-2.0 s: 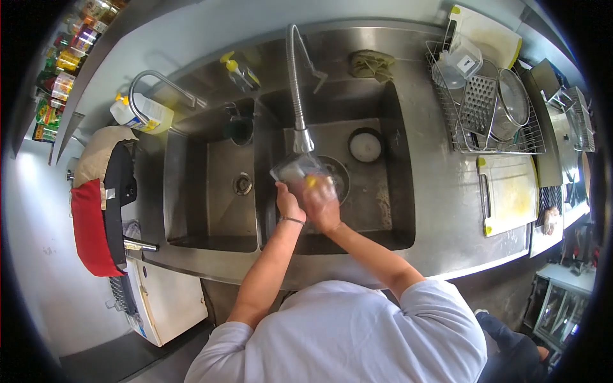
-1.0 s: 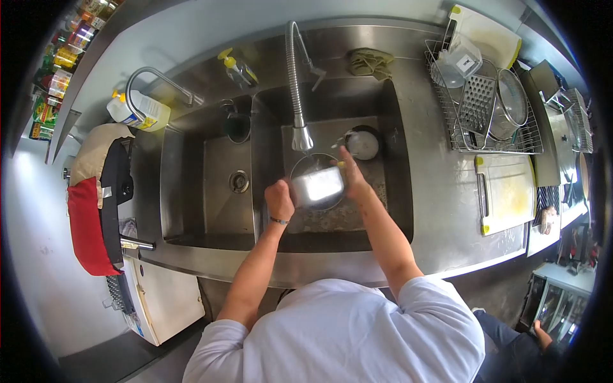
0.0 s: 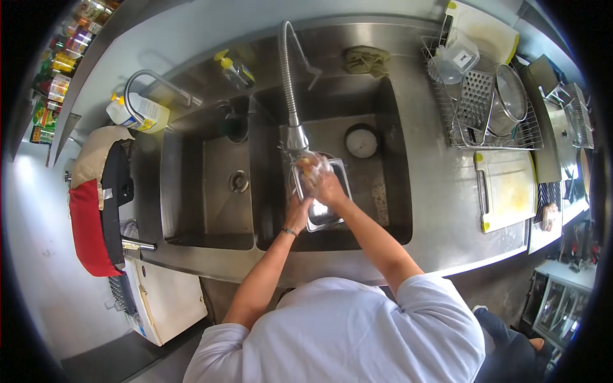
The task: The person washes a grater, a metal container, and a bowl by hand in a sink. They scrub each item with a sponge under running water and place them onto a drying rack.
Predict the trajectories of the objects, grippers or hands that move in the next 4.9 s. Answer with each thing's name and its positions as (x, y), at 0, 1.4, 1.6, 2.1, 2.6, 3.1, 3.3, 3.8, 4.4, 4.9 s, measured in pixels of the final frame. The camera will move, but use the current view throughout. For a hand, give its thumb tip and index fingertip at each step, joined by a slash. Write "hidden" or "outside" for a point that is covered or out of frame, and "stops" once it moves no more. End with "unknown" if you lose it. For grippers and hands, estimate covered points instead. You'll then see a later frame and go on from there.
square metal container: (321, 193) (313, 183) (310, 175) (306, 187) (312, 183) (309, 181) (304, 192) (312, 174) (301, 182) (296, 174)
yellow and green sponge: (306, 165) (305, 209) (311, 195) (346, 171) (321, 177) (299, 179) (327, 172) (367, 127) (363, 141) (363, 141)
left hand: (312, 197)/(297, 175) (296, 176)/(295, 164) (286, 165)/(298, 167) (275, 178)/(289, 180) (291, 180)/(299, 181) (275, 180)/(288, 185) (284, 179)/(289, 187) (299, 156)/(305, 161) (271, 173)/(284, 173) (261, 174)/(275, 168)
right hand: (306, 180)/(307, 161) (308, 219)/(298, 202) (308, 203)/(300, 189) (331, 172)/(339, 163) (309, 194)/(303, 181) (307, 184)/(300, 171) (317, 167)/(316, 164) (361, 132)/(365, 119) (303, 159)/(303, 151) (329, 153)/(331, 150)

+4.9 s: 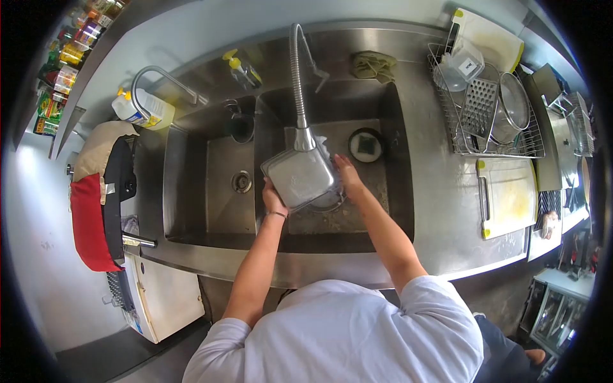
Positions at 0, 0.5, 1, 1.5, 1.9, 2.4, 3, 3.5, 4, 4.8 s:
square metal container: (301, 176) (324, 168) (329, 184) (310, 179) (350, 164) (334, 179) (303, 173) (306, 179) (346, 171) (336, 171)
left hand: (266, 175)/(280, 169) (319, 158)/(323, 165) (309, 179)/(304, 169) (287, 173)/(295, 170) (340, 157)/(335, 139) (310, 178)/(305, 175) (280, 171)/(278, 167) (268, 161)/(277, 165) (321, 157)/(322, 159) (307, 176)/(307, 154)
right hand: (334, 156)/(336, 153) (333, 177)/(334, 172) (312, 183)/(316, 174) (329, 177)/(327, 162) (341, 177)/(339, 172) (324, 177)/(325, 163) (311, 197)/(310, 187) (322, 198)/(325, 193) (350, 190)/(353, 190) (340, 171)/(341, 161)

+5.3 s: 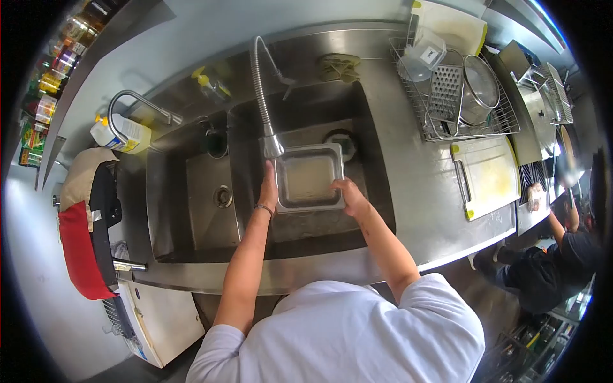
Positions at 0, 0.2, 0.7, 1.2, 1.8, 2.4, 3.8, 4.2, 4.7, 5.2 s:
square metal container: (309, 177) (324, 171) (416, 112) (505, 101) (497, 109) stops
round steel bowl: (301, 190) (301, 190) (301, 190) (301, 190) (299, 184) (301, 163) (293, 195) (297, 192) (301, 191) (291, 186)
yellow and green sponge: (342, 145) (342, 145) (342, 145) (342, 145) (342, 145) (337, 145) (286, 181) (283, 187) (289, 180) (295, 172)
left hand: (270, 164)/(274, 167) (274, 162)/(286, 165) (296, 169)/(297, 172) (286, 209)/(276, 208) (293, 208)/(293, 214) (283, 200)/(289, 180) (291, 218)/(280, 204) (291, 217)/(285, 201) (293, 213)/(284, 197) (288, 211)/(280, 197)
right hand: (330, 186)/(324, 180) (341, 186)/(347, 164) (442, 145)/(454, 117) (496, 108)/(516, 104) (390, 130)/(385, 120) (338, 150)/(341, 136) (288, 189)/(288, 180) (296, 198)/(287, 190) (311, 190)/(299, 179) (303, 204)/(297, 192)

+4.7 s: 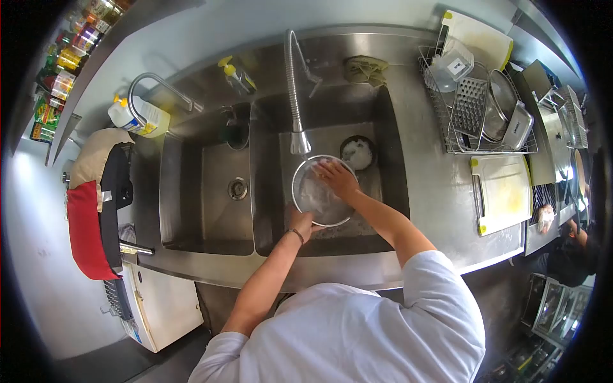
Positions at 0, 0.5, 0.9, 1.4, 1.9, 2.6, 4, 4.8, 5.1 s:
round steel bowl: (325, 191) (315, 185) (323, 185) (317, 185) (311, 198) (310, 191) (310, 199) (295, 181) (302, 185)
yellow and green sponge: (308, 178) (315, 171) (320, 165) (303, 211) (340, 160) (322, 165) hidden (335, 178) (354, 142)
left hand: (310, 212)/(302, 195) (306, 210)/(298, 194) (309, 209)/(293, 191) (294, 191)/(282, 181) (274, 177)/(282, 177) (288, 179)/(289, 188) (283, 186)/(286, 198) (262, 181)/(273, 179) (268, 186)/(278, 182)
right hand: (330, 190)/(318, 178) (319, 203)/(314, 191) (325, 182)/(314, 169) (304, 221)/(294, 205) (329, 166)/(327, 167) (319, 175)/(319, 167) (304, 178)/(309, 178) (331, 172)/(336, 171) (348, 142)/(358, 136)

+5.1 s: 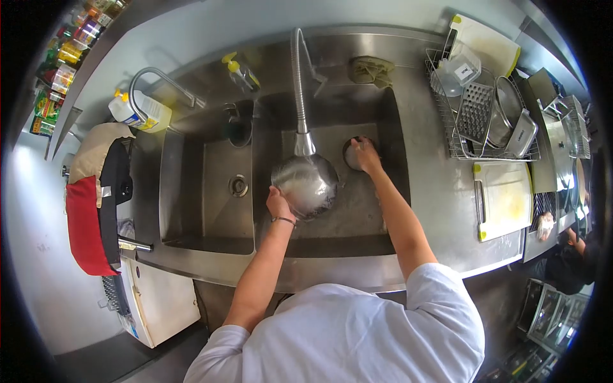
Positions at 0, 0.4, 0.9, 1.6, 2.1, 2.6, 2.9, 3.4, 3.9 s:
round steel bowl: (305, 186) (315, 170) (325, 164) (329, 185) (319, 187) (325, 179) (299, 171) (332, 172) (335, 191)
yellow and green sponge: (357, 143) (359, 156) stops
left hand: (270, 185)/(280, 181) (278, 177)/(292, 173) (308, 185)/(301, 158) (314, 213)/(313, 199) (311, 213)/(315, 202) (309, 209)/(316, 203) (291, 203)/(278, 185) (297, 226)/(286, 206) (277, 208)/(274, 198)
right hand: (352, 143)/(361, 137) (351, 156)/(339, 156) (350, 159)/(337, 159) (305, 188)/(312, 183) (313, 189)/(316, 177) (307, 195)/(306, 188) (321, 190)/(319, 172) (350, 194)/(348, 184) (361, 212)/(370, 183)

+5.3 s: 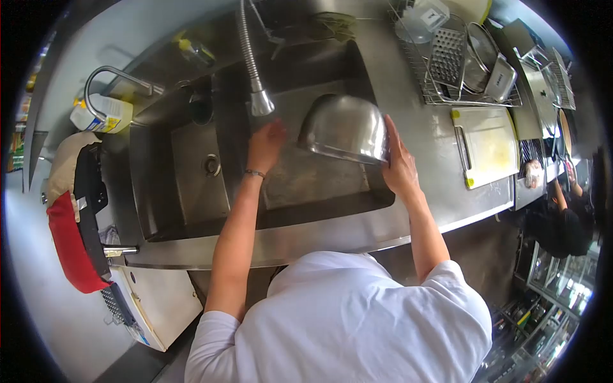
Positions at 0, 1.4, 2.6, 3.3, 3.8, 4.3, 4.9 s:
round steel bowl: (345, 129) (282, 151) (328, 127) (317, 113) (338, 136) (466, 35) (492, 34)
left hand: (284, 131)/(282, 126) (271, 180)/(274, 170) (283, 120)/(280, 112) (231, 137)/(234, 137) (291, 129)/(311, 126) (281, 121)/(286, 119) (287, 123)/(288, 121)
right hand: (389, 159)/(390, 117) (283, 159)/(285, 154) (350, 151)/(360, 130) (342, 144)/(360, 114) (391, 142)/(387, 134) (503, 77)/(494, 63) (472, 48)/(475, 45)

